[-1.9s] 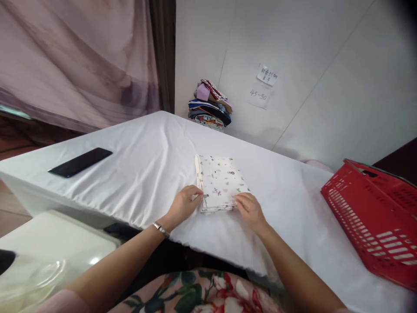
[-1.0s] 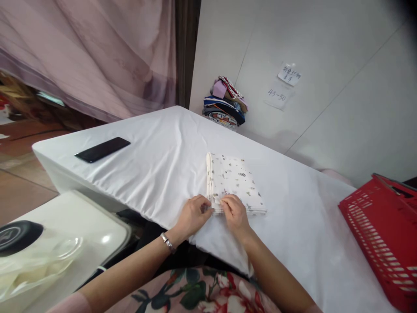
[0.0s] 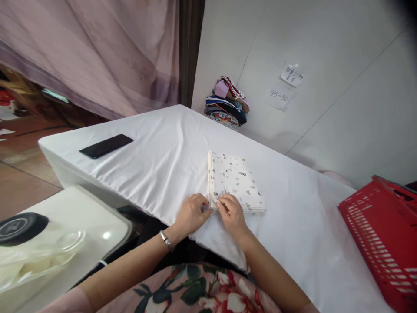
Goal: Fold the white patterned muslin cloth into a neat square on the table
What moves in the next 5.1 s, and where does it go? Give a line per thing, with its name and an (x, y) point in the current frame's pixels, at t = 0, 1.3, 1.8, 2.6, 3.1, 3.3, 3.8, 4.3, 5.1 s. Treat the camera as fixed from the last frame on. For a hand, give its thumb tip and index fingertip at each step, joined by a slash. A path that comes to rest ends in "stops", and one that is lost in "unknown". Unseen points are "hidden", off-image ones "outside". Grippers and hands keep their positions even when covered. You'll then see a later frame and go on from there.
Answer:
left hand: (210, 210)/(208, 208) (207, 207)/(207, 209) (207, 207)/(209, 210) (215, 188)/(210, 194) (214, 181)/(208, 186) (213, 180)/(210, 183) (215, 173)/(209, 178) (214, 169)/(210, 175) (212, 162)/(208, 167)
right hand: (220, 203)/(216, 204) (217, 208)/(215, 205) (214, 212)/(213, 206) (215, 209)/(212, 207) (213, 210)/(209, 207) stops

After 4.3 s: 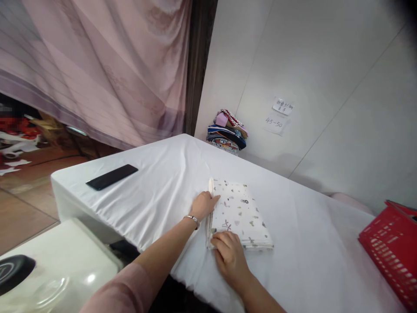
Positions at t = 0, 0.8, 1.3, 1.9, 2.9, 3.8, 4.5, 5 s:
white patterned muslin cloth: (236, 212) (237, 212) (237, 212) (236, 212) (232, 214) (242, 196) (240, 202) (236, 202)
left hand: (217, 197)/(212, 203) (215, 189)/(211, 194) (214, 184)/(210, 190) (214, 179)/(209, 184) (214, 180)/(217, 179) (214, 188)/(215, 182) (227, 206)/(229, 196) (229, 213)/(232, 203)
right hand: (217, 247)/(210, 243) (217, 249)/(209, 243) (217, 249)/(208, 243) (215, 248)/(209, 242) (263, 229)/(265, 220) (271, 207)/(267, 202) (253, 215)/(254, 202) (252, 198)/(256, 189)

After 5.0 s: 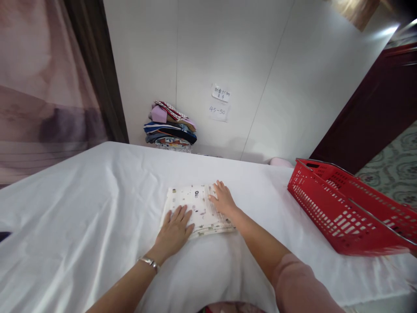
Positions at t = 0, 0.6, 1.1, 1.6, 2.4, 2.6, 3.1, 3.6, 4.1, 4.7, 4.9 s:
left hand: (192, 225)/(192, 212) (191, 210)/(186, 199) (193, 204)/(186, 195) (192, 203)/(186, 193) (188, 213)/(186, 203) (179, 213)/(176, 207) (194, 233)/(194, 225) (196, 230)/(197, 227) (195, 228)/(197, 230) (193, 232)/(201, 227) (197, 232)/(201, 227)

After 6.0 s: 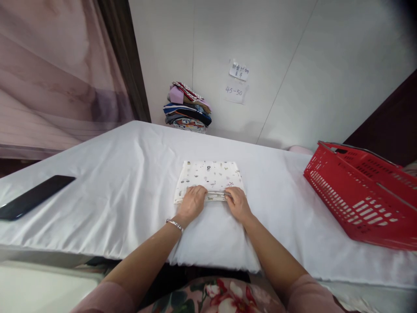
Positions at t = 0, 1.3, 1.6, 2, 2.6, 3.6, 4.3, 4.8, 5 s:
left hand: (203, 194)/(207, 195) (207, 197)/(209, 195) (208, 197)/(209, 195) (209, 198)/(209, 194) (208, 195)/(208, 195) (208, 197)/(209, 196) stops

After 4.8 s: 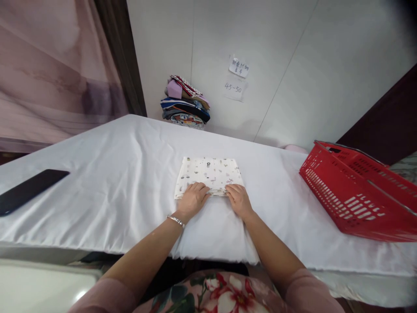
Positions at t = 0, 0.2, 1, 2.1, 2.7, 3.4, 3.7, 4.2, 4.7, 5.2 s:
right hand: (228, 193)/(223, 188) (227, 194)/(223, 189) (238, 194)/(233, 188) (247, 195)/(244, 185) (240, 188)/(242, 191) (240, 187)/(242, 190) (237, 188)/(241, 192) (239, 187)/(241, 191) (240, 187)/(239, 190) (241, 173)/(241, 176)

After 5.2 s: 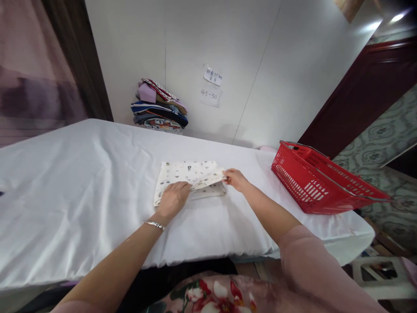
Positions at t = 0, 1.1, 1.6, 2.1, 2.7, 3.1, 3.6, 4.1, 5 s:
left hand: (188, 190)/(192, 187) (166, 199)/(177, 193) (208, 193)/(210, 188) (219, 192)/(217, 190) (215, 183)/(215, 186) (218, 187)/(217, 189) (218, 190)/(219, 191) (217, 180)/(215, 181) (219, 188)/(217, 189)
right hand: (222, 173)/(223, 176) (219, 189)/(224, 187) (222, 183)/(227, 186) (225, 192)/(227, 186) (221, 190)/(225, 191) (223, 186)/(226, 187) (225, 185)/(225, 186) (226, 185)/(227, 188) (223, 188)/(225, 188)

